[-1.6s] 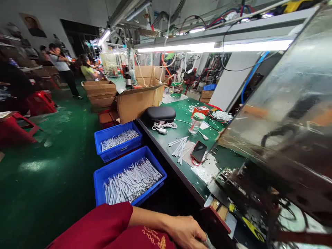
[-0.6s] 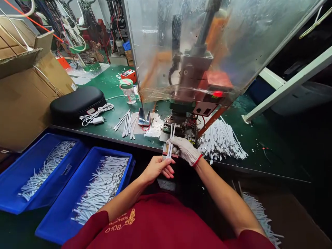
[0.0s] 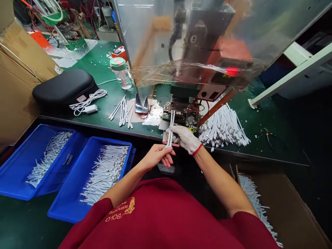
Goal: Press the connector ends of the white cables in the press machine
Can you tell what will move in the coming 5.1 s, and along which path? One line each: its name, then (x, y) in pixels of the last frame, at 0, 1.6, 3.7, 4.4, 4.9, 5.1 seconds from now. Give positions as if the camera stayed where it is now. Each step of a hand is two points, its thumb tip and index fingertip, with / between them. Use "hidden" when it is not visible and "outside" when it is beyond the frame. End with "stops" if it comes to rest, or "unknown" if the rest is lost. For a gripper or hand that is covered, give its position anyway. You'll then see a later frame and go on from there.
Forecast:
pair of short white cables: hidden hidden (260, 131) (196, 134) (189, 135) (181, 131)
left hand: (174, 147)/(175, 155) (172, 142)/(176, 154) (135, 146)/(133, 146) (191, 158)/(186, 164) (186, 158)/(183, 165) (180, 154)/(180, 157)
right hand: (169, 127)/(168, 132) (170, 116)/(168, 118) (252, 134)/(253, 138) (189, 142)/(187, 144) (184, 142)/(183, 148) (178, 135)/(178, 141)

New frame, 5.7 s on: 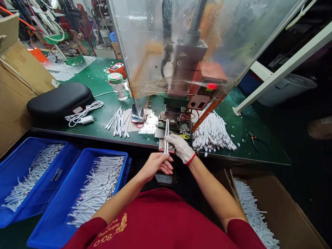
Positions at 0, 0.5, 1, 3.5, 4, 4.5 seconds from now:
pair of short white cables: hidden hidden hidden (234, 126) (252, 113) (192, 147)
right hand: (165, 136)/(167, 141) (165, 137)/(167, 141) (166, 124)/(165, 127) (231, 128)/(233, 132) (241, 117)/(238, 121) (191, 145)/(189, 146)

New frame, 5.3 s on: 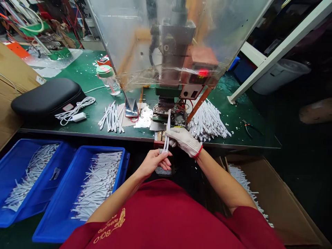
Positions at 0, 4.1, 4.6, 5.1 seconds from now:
pair of short white cables: hidden hidden (235, 115) (186, 140)
left hand: (169, 152)/(172, 156) (113, 126)/(104, 131) (118, 138)/(117, 140) (182, 151)/(177, 158)
right hand: (165, 131)/(166, 137) (222, 125)/(222, 125) (228, 119)/(231, 121) (183, 144)/(181, 143)

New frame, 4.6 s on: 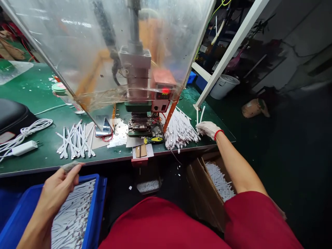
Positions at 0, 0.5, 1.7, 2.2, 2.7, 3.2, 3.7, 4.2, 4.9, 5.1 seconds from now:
pair of short white cables: (199, 121) (162, 153) (138, 145) (138, 145) (138, 145) (139, 148) (138, 148) (141, 157) (153, 165) (149, 164)
left hand: (84, 166)/(83, 169) (160, 165)/(156, 173) (144, 166)/(148, 170) (143, 162)/(147, 172) (143, 159)/(149, 167) (142, 158)/(149, 167) (141, 158)/(149, 168) (141, 174)/(142, 185) (142, 192)/(143, 204) (144, 187)/(147, 197)
right hand: (195, 125)/(197, 127) (159, 157)/(158, 157) (137, 147)/(139, 152) (135, 145)/(139, 149) (135, 143)/(137, 146) (135, 131)/(134, 134) (134, 132)/(134, 134) (144, 131)/(143, 135) unknown

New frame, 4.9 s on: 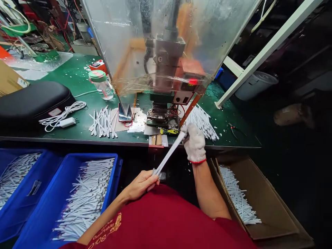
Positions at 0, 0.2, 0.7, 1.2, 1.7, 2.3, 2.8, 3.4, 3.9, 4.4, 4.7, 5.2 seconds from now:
pair of short white cables: (169, 154) (164, 152) (158, 136) (156, 133) (156, 133) (156, 135) (156, 134) (157, 167) (166, 167) (167, 165) (174, 163) (170, 165)
left hand: (157, 174)/(156, 185) (159, 171)/(160, 180) (161, 155)/(165, 159) (158, 148)/(161, 159) (158, 148)/(161, 159) (158, 148)/(162, 157) (160, 149)/(165, 159) (152, 187)/(154, 198) (160, 185)/(159, 195) (161, 187)/(161, 198) (167, 182)/(166, 194) (169, 166)/(167, 166)

